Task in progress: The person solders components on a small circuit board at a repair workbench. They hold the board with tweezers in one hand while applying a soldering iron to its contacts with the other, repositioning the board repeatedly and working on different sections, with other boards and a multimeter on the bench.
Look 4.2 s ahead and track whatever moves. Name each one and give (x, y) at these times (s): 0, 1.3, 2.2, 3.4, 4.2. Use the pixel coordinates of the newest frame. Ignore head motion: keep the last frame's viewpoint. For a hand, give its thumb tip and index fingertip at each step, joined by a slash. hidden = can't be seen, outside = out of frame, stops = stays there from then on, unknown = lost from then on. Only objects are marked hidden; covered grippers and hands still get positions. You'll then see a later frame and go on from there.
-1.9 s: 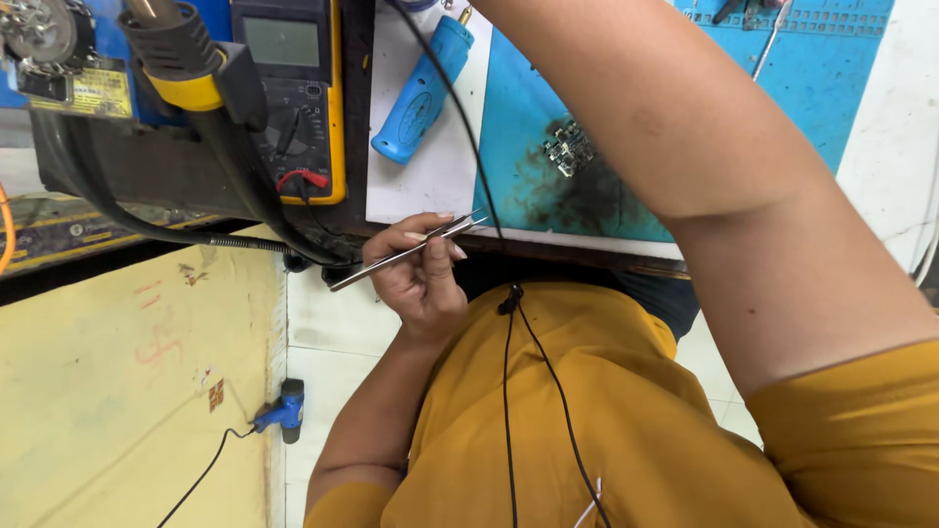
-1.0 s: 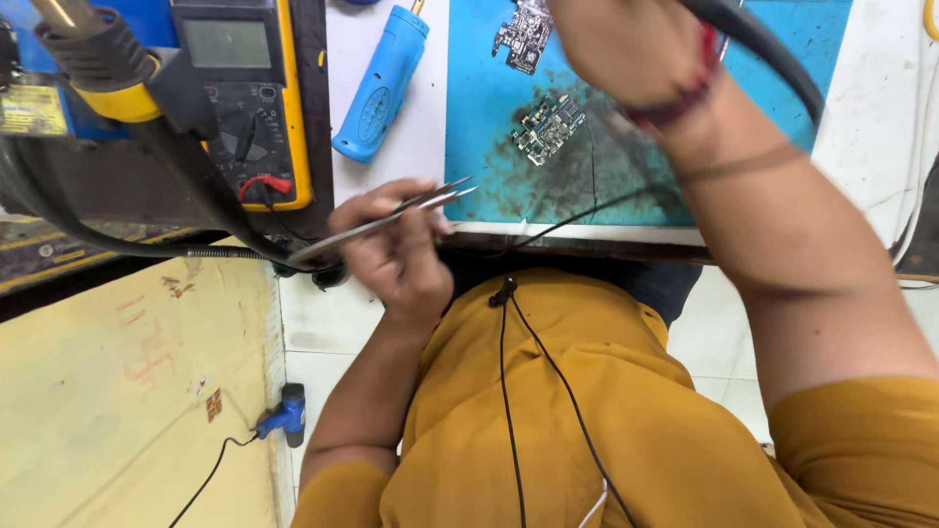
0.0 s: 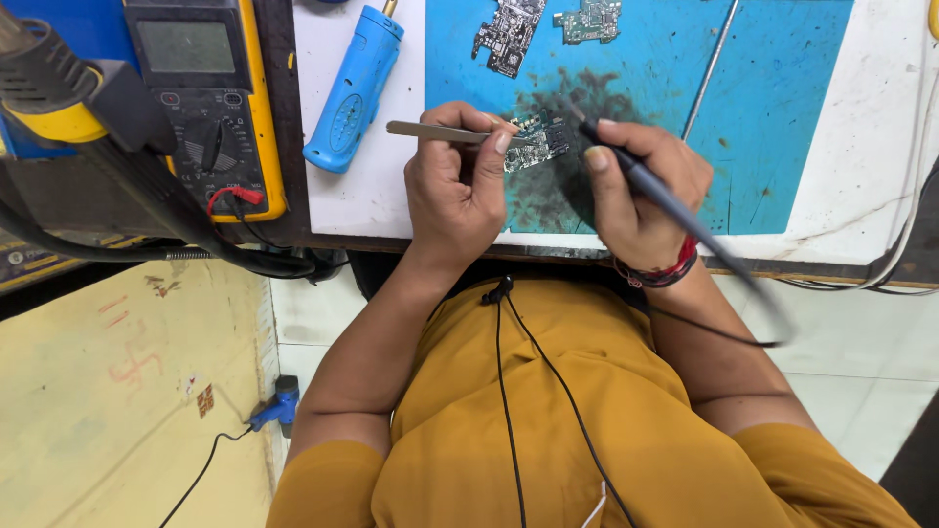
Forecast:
metal tweezers: (455, 133) (462, 137) (462, 137) (457, 139) (409, 153)
dark corded soldering iron: (650, 186) (664, 212) (663, 213) (636, 202) (603, 131)
dark green circuit board: (534, 142) (532, 141) (532, 141) (533, 145) (582, 72)
left hand: (501, 133)/(483, 120) (504, 135)/(489, 123) (505, 136)/(487, 123) (500, 135)/(482, 126) (446, 143)/(422, 137)
right hand: (594, 146)/(607, 132) (591, 159)/(598, 167) (592, 162)/(600, 167) (591, 158)/(594, 143) (576, 101)/(601, 39)

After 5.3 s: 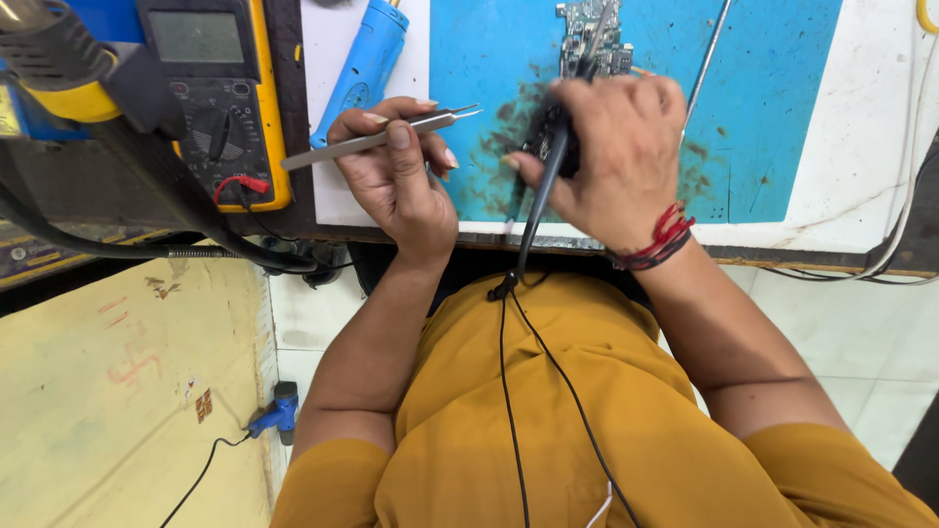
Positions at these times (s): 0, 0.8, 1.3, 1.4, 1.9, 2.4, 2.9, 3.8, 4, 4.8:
metal tweezers: (381, 138) (426, 124) (454, 115) stops
dark corded soldering iron: (558, 147) (572, 136) (640, 164) (641, 185) (640, 209) (639, 210) (642, 213) stops
left hand: (397, 126)/(380, 120) (470, 116)/(444, 106) (497, 111)/(480, 102) (499, 111)/(484, 102) stops
right hand: (512, 159)/(559, 89) (540, 156)/(566, 89) (602, 139)/(628, 102) (592, 145)/(611, 126) (576, 156)/(591, 159) (576, 155)/(590, 161) (582, 158)/(594, 164) stops

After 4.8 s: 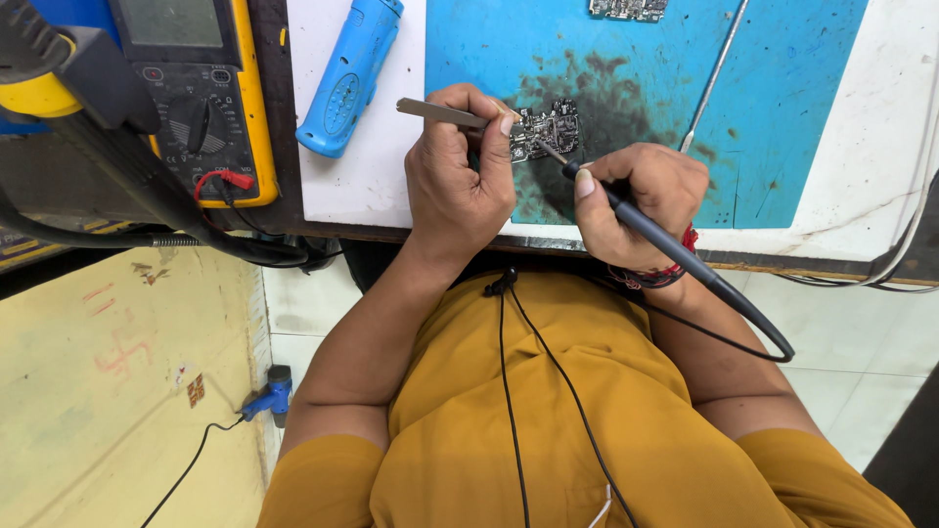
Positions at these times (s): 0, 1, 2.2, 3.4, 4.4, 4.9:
dark corded soldering iron: (651, 233) (654, 235) (587, 174) (682, 206) (656, 230) (666, 232)
right hand: (586, 173)/(603, 181) (588, 173)/(604, 180) (547, 162)/(567, 101) (617, 148)/(632, 136) (578, 161)/(587, 159) (582, 161)/(591, 159)

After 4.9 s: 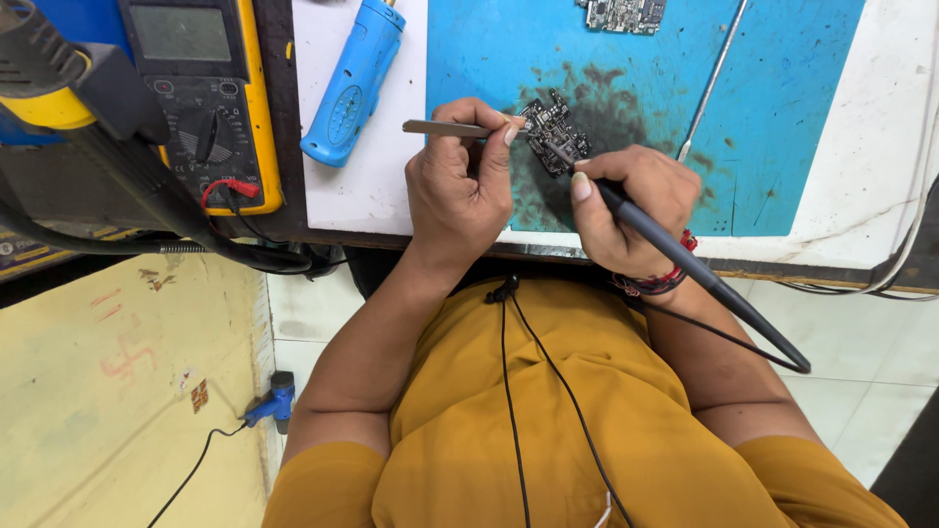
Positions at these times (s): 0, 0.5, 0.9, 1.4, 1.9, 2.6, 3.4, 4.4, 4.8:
metal tweezers: (464, 129) (467, 132) (467, 132) (467, 131) (467, 132) (467, 131) (468, 131) (469, 132) (463, 186)
dark corded soldering iron: (663, 242) (656, 238) (659, 236) (659, 236) (659, 234) (656, 234) (653, 233) (677, 243) (654, 201)
left hand: (508, 125)/(493, 115) (509, 126)/(496, 116) (509, 127)/(493, 117) (511, 126)/(495, 116) (510, 126)/(494, 116) (511, 126)/(495, 116) (510, 126)/(494, 116) (509, 127)/(493, 116) (496, 171)/(481, 161)
right hand: (580, 172)/(589, 170) (578, 171)/(587, 169) (582, 168)/(591, 168) (582, 168)/(590, 168) (583, 167)/(590, 165) (584, 166)/(590, 164) (582, 164)/(589, 162) (595, 164)/(601, 162) (609, 151)/(641, 130)

